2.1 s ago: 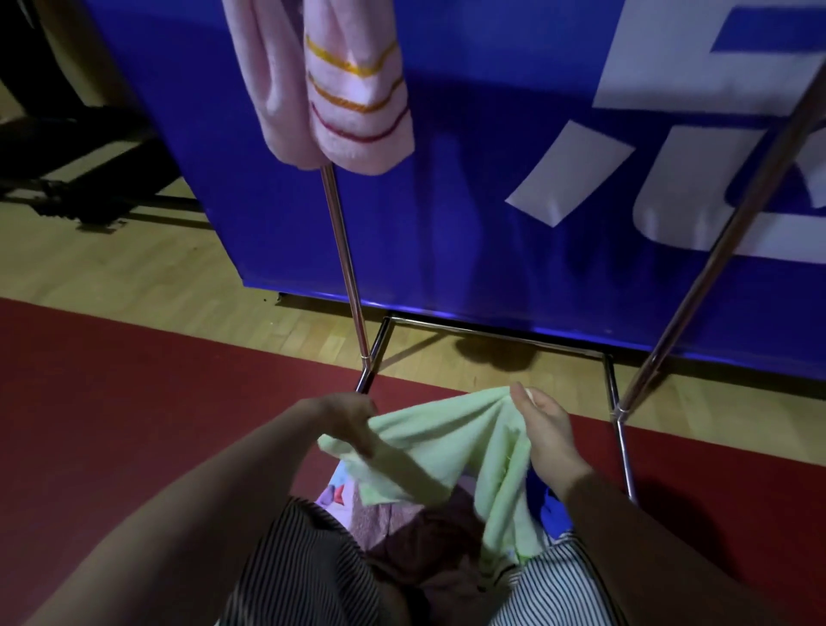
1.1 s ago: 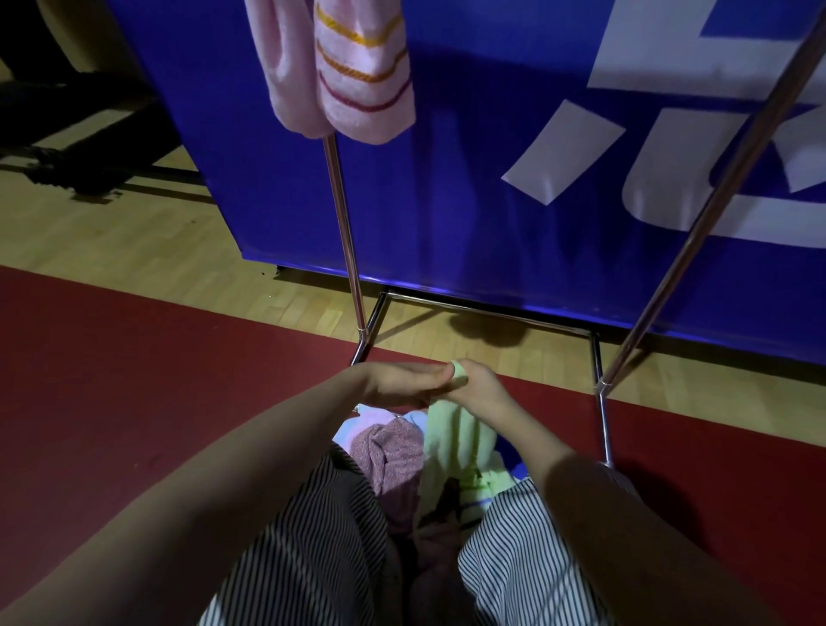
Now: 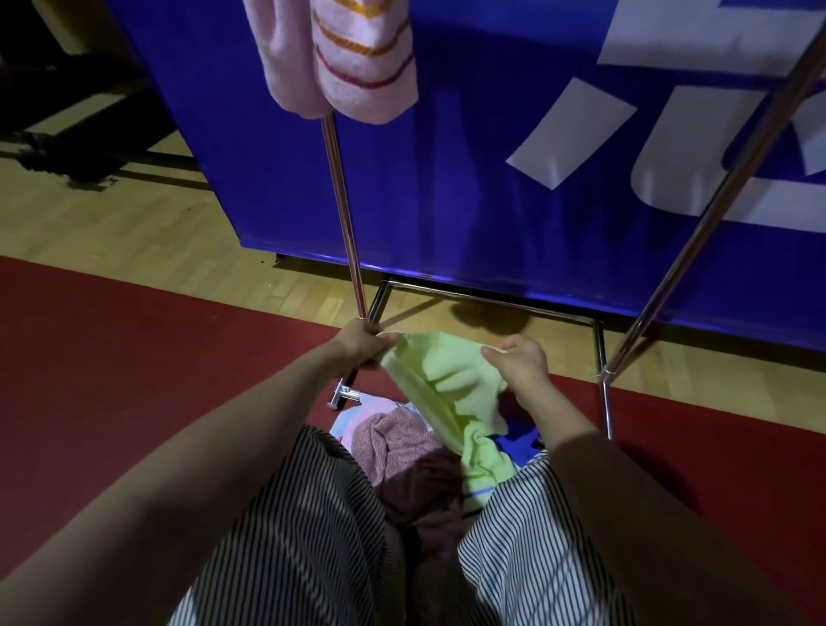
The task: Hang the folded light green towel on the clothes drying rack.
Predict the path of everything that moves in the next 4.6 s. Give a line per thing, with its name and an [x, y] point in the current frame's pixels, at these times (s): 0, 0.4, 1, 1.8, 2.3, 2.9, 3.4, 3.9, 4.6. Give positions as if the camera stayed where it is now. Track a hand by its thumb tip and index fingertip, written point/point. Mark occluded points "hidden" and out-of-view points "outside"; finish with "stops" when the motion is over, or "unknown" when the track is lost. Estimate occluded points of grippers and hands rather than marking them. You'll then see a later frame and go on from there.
light green striped towel: [462, 407] [457, 425] [455, 432] [464, 423] [459, 417] [459, 432] [459, 420] [469, 415] [489, 335]
left hand: [398, 336]/[392, 349] [454, 355]/[452, 354] [445, 359]/[440, 368] [412, 372]/[436, 354] [425, 352]/[408, 356] [417, 375]/[427, 360] [424, 349]/[422, 342] [414, 340]/[426, 323] [427, 93]/[424, 100]
right hand: [480, 347]/[489, 352] [460, 344]/[458, 347] [457, 346]/[449, 360] [462, 363]/[464, 353] [443, 374]/[452, 357] [463, 372]/[449, 368] [480, 345]/[495, 349] [507, 350]/[514, 348] [603, 118]/[603, 122]

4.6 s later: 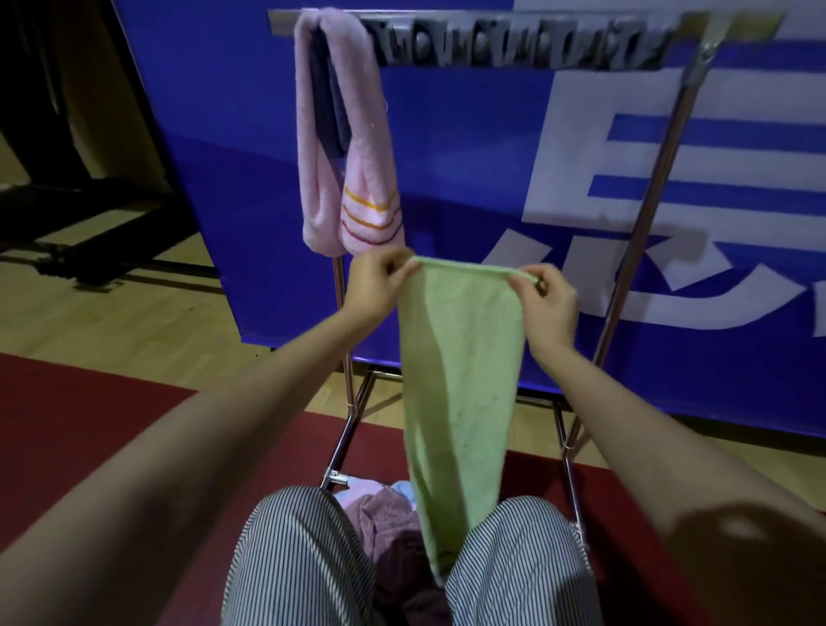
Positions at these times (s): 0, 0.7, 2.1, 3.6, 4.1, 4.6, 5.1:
light green striped towel: [458, 400] [445, 360] [449, 369] [451, 386] [441, 363] [446, 380] [423, 371]
left hand: [416, 260]/[414, 261] [402, 242]/[392, 261] [427, 232]/[431, 229] [422, 249]/[464, 299] [442, 263]/[449, 272] [415, 270]/[461, 304] [437, 279]/[433, 311]
right hand: [512, 274]/[512, 276] [504, 260]/[506, 266] [466, 243]/[471, 239] [464, 273]/[454, 274] [475, 286]/[437, 309] [459, 282]/[447, 280] [477, 317]/[458, 364]

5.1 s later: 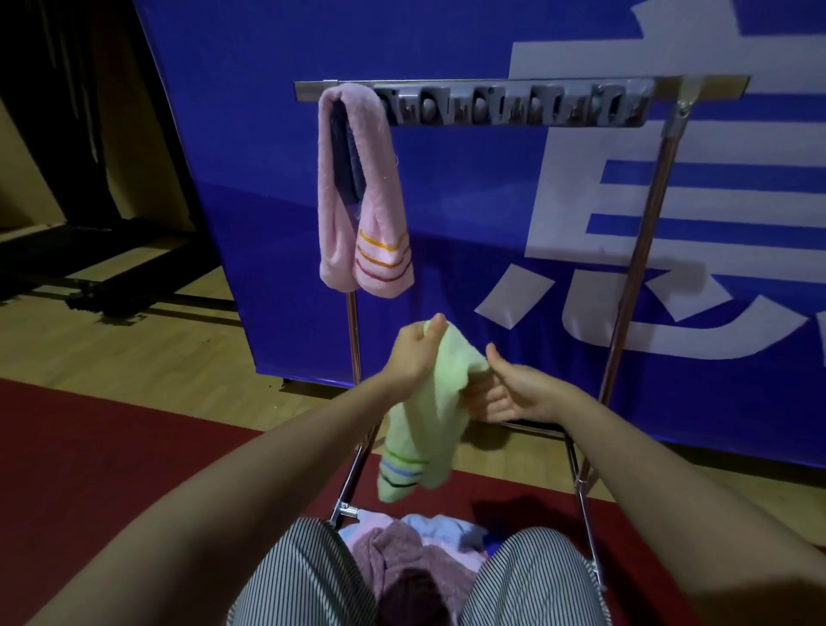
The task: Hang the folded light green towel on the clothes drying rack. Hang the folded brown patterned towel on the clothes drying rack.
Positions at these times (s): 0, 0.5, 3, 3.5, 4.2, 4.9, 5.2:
light green striped towel: [431, 400] [430, 370] [413, 200] [407, 219] stops
brown patterned towel: [410, 574] [410, 574] [410, 574] [410, 574] [410, 574] [434, 562] [444, 540]
left hand: [443, 314]/[440, 344] [450, 289]/[442, 324] [396, 158]/[388, 168] [430, 330]/[427, 358] [422, 522]/[418, 524] [456, 554]/[455, 562] [450, 509]/[452, 519]
right hand: [481, 349]/[464, 394] [444, 283]/[418, 308] [436, 163]/[432, 187] [462, 339]/[461, 363] [446, 496]/[449, 513] [469, 512]/[470, 528] [447, 481]/[445, 499]

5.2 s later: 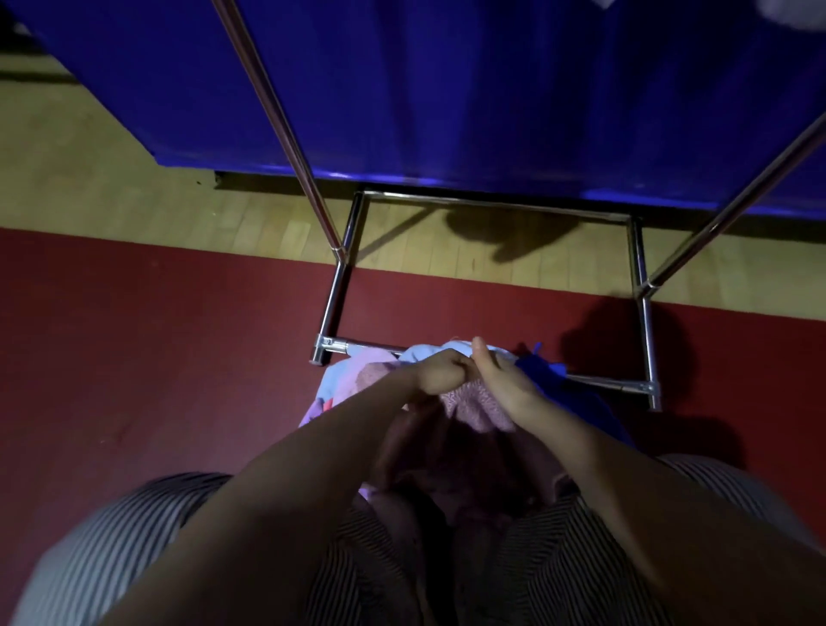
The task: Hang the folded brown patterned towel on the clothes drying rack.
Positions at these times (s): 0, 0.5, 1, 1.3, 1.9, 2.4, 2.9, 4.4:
brown patterned towel: [465, 432] [497, 500] [479, 430] [506, 491] [469, 540] [458, 553] [467, 516] outside
left hand: [470, 368]/[474, 375] [441, 280]/[445, 334] [423, 369]/[421, 382] [431, 355]/[423, 371] [444, 277]/[479, 253] [475, 291]/[503, 301] [432, 238]/[459, 254] [246, 306]/[260, 300]
right hand: [466, 335]/[462, 348] [499, 225]/[514, 288] [560, 80]/[555, 206] [551, 178]/[576, 264] [474, 286]/[455, 280] [479, 303]/[459, 306] [508, 307]/[489, 322] [683, 222]/[656, 246]

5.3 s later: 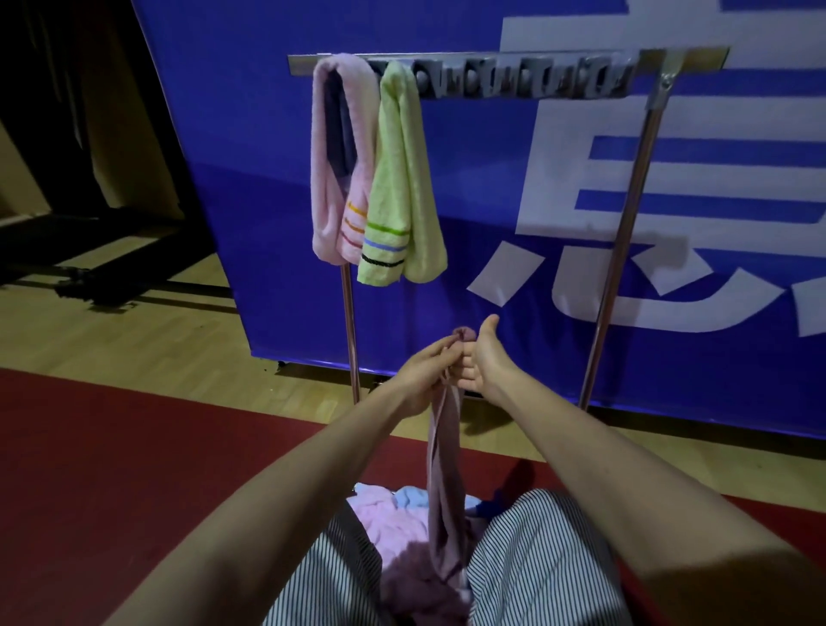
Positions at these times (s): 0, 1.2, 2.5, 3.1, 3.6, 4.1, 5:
brown patterned towel: [447, 465] [451, 461] [434, 369] [426, 438] [435, 411] [436, 404] [428, 413]
left hand: [462, 349]/[471, 344] [401, 367]/[397, 362] [376, 237]/[381, 233] [431, 299]/[429, 306] [429, 282]/[431, 278] [433, 294]/[439, 285] [442, 365]/[449, 375]
right hand: [488, 315]/[443, 350] [482, 381]/[476, 371] [486, 231]/[492, 244] [462, 279]/[430, 314] [450, 302]/[455, 296] [446, 284]/[448, 278] [437, 272]/[437, 285]

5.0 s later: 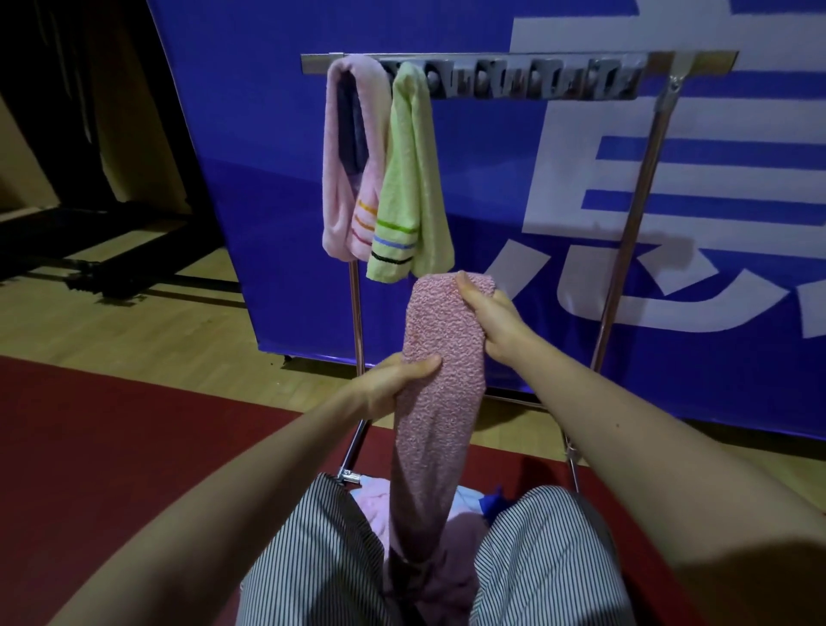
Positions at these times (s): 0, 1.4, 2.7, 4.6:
brown patterned towel: [436, 407] [410, 405] [410, 274] [418, 179]
left hand: [452, 360]/[456, 370] [422, 319]/[431, 325] [389, 205]/[408, 225] [385, 126]/[381, 125]
right hand: [447, 270]/[446, 283] [454, 304]/[438, 365] [424, 197]/[410, 214] [449, 144]/[451, 157]

